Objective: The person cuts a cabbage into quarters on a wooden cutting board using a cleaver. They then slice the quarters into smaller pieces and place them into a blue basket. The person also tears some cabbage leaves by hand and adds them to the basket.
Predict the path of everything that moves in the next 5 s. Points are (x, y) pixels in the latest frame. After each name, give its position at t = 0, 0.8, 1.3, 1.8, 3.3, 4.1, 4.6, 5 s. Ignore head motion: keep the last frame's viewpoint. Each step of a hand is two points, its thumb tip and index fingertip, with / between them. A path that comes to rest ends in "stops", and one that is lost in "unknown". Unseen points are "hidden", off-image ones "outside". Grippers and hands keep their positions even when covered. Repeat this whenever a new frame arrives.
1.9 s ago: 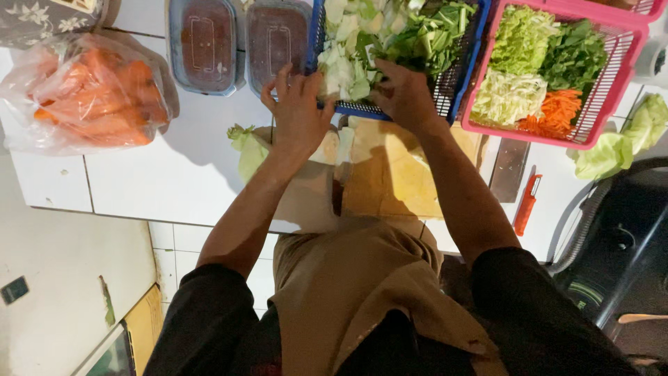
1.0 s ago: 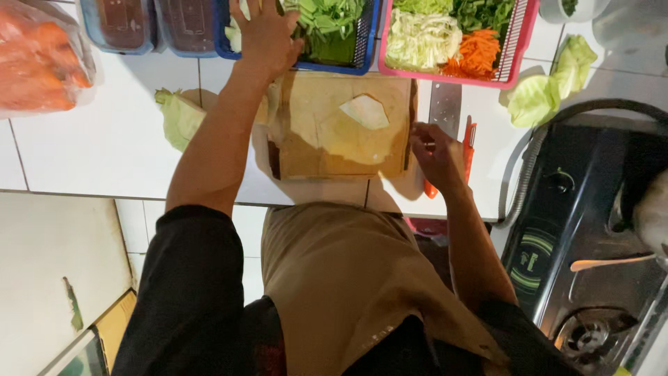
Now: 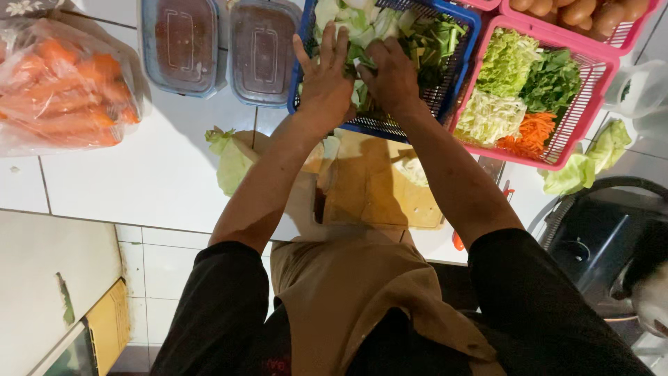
handful of cut green beans: hidden hidden hidden hidden (255, 103) (204, 115) (175, 121) (175, 121)
left hand: (340, 97)/(332, 97) (352, 106)/(341, 93) (352, 101)/(344, 91) (349, 92)/(342, 86) (221, 108)/(241, 113) (198, 120)/(189, 104) (361, 98)/(361, 92) (360, 102)/(361, 88)
right hand: (359, 68)/(368, 51) (433, 77)/(424, 74) (370, 91)/(382, 70) (361, 100)/(363, 74) (298, 171)/(289, 155) (387, 108)/(384, 102) (392, 108)/(392, 99) (378, 110)/(390, 108)

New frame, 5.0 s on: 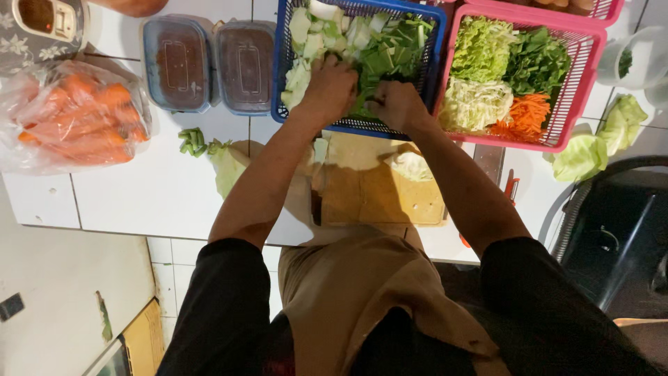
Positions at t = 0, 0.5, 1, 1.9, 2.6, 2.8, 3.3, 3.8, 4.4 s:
cleaver with orange handle: (487, 167) (487, 167) (487, 167) (487, 167) (487, 167) (487, 167) (487, 167) (487, 167) (474, 199)
flat white cabbage chunk: (411, 165) (411, 165) (411, 165) (411, 165) (411, 165) (411, 165) (411, 165) (411, 165) (402, 184)
handful of cut green beans: hidden hidden hidden hidden (363, 95) (278, 118) (173, 145) (194, 140) (194, 140)
left hand: (351, 98)/(351, 86) (348, 100)/(348, 99) (343, 103)/(345, 99) (342, 98)/(350, 96) (343, 101)/(343, 95) (259, 133)/(255, 129) (171, 159)/(159, 150) (293, 164)/(290, 152) (389, 180)/(389, 171)
right hand: (368, 104)/(381, 102) (367, 111)/(363, 97) (366, 112)/(363, 102) (360, 115)/(359, 97) (350, 111)/(353, 88) (271, 137)/(263, 111) (179, 149)/(171, 136) (395, 139)/(386, 130) (469, 235)/(480, 222)

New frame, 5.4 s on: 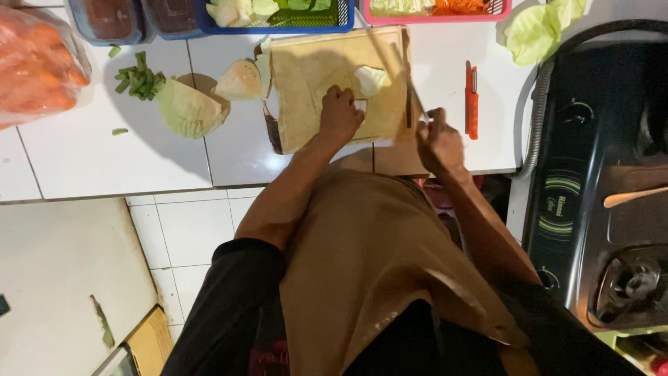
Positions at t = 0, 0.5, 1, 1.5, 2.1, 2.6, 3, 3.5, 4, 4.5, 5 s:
cleaver with orange handle: (413, 92) (438, 72) (438, 72) (438, 72) (438, 72) (438, 72) (441, 76) (378, 100) (347, 93) (447, 84) (444, 92)
flat white cabbage chunk: (371, 80) (365, 83) (362, 68) (296, 3) (266, 5) (266, 5) hidden hidden hidden hidden hidden
small cut cabbage piece: (358, 107) (339, 101) outside outside hidden hidden hidden hidden hidden hidden hidden
pale green cabbage leaf strip: (264, 71) (264, 71) (264, 71) (264, 71) (264, 71) (299, 78) (344, 77) (338, 78) (334, 78) (350, 64) (260, 19)
left hand: (359, 115)/(352, 106) (342, 107)/(334, 97) (238, 3)/outside (232, 5)/outside (253, 74)/(223, 35) (271, 84)/(250, 39) (340, 88)/(327, 58) (331, 95)/(322, 69) (329, 97)/(320, 80) (346, 82)/(346, 69) (280, 35)/(276, 24)
right hand: (420, 127)/(429, 123) (373, 108)/(371, 80) (363, 76)/(357, 54) (293, 9)/outside (273, 29)/(269, 14) (305, 61)/(304, 52) (434, 99)/(441, 80) (396, 128)/(399, 126) (366, 120)/(369, 112) (452, 125)/(460, 105) (402, 85)/(408, 58)

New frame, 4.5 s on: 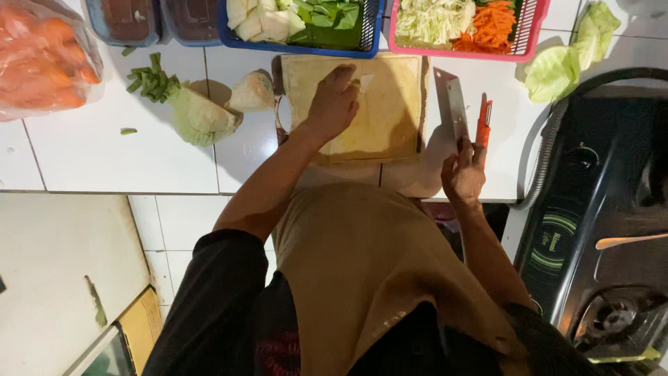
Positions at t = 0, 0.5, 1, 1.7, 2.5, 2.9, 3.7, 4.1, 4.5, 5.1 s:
small pale cabbage wedge: (252, 92) (252, 92) (252, 92) (260, 98) (378, 159) (385, 165) (383, 161) (398, 158) (398, 140) (401, 133)
pale green cabbage leaf strip: (358, 84) (270, 32) (267, 20) hidden hidden hidden hidden hidden hidden hidden
inner cabbage heart piece: hidden hidden hidden hidden hidden hidden hidden hidden (319, 133) (344, 144)
left hand: (352, 104)/(353, 91) (289, 54)/(285, 43) (249, 25)/(243, 2) (264, 113)/(254, 72) (382, 197)/(376, 129) (384, 205)/(382, 134) (386, 185)/(378, 128) (383, 182)/(395, 145) (325, 135)/(326, 122) (339, 135)/(349, 125)
right hand: (453, 158)/(465, 138) (408, 115)/(417, 90) (286, 34)/(275, 8) (308, 106)/(302, 92) (395, 173)/(383, 148) (410, 181)/(398, 152) (399, 177)/(402, 145) (415, 161)/(411, 133) (411, 146)/(412, 123) (415, 136)/(419, 132)

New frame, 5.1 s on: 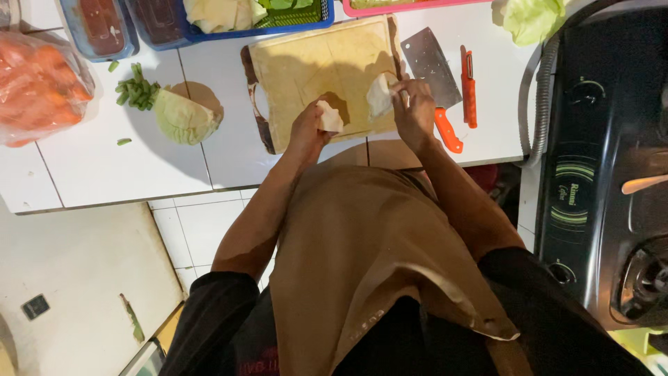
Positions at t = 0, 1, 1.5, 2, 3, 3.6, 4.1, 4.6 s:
cleaver with orange handle: (433, 78) (435, 73) (431, 70) (384, 101) (368, 97) (356, 103) (350, 98) (357, 113)
small pale cabbage wedge: (382, 95) (385, 90) (376, 85) (359, 86) (339, 98) (342, 106) (341, 111) (329, 105)
inner cabbage heart piece: (329, 117) (321, 98) (289, 92) stops
left hand: (319, 107)/(329, 96) (324, 109)/(313, 80) (372, 107)/(369, 71) (371, 106)/(356, 73) (329, 105)/(324, 88) (333, 108)/(326, 92) (328, 113)/(319, 84) (338, 104)/(319, 101)
right hand: (395, 94)/(397, 89) (439, 129)/(441, 120) (431, 111)/(448, 86) (398, 133)/(405, 131) (386, 130)/(394, 128) (378, 136)/(385, 132) (369, 121)/(377, 119) (380, 143)/(388, 139)

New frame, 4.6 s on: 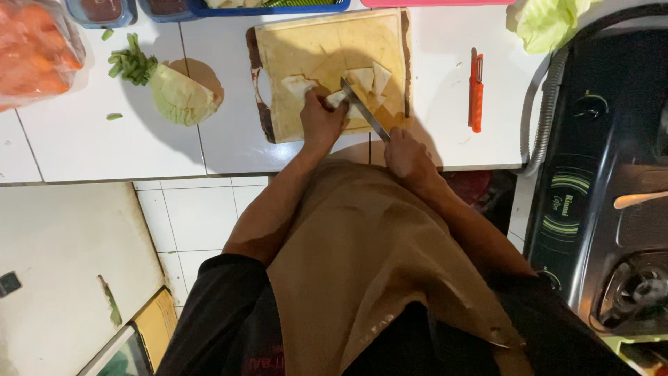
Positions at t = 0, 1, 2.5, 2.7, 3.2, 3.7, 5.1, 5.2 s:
cleaver with orange handle: (365, 111) (355, 105) (437, 74) (439, 81) stops
small pale cabbage wedge: (337, 100) (335, 105) (341, 106) (343, 111) (344, 112) (344, 111) (350, 113) (350, 112)
left hand: (346, 101)/(327, 95) (345, 111)/(327, 107) (335, 116)/(325, 96) (335, 120)/(329, 93) (332, 127)/(344, 106) (334, 127)/(342, 111) (342, 129)/(341, 107) (349, 130)/(345, 106)
right hand: (386, 143)/(394, 140) (379, 137)/(384, 133) (426, 117)/(441, 94) (390, 112)/(389, 99) (355, 111)/(353, 108) (354, 115)/(353, 111) (366, 109)/(367, 105) (365, 106)/(366, 102)

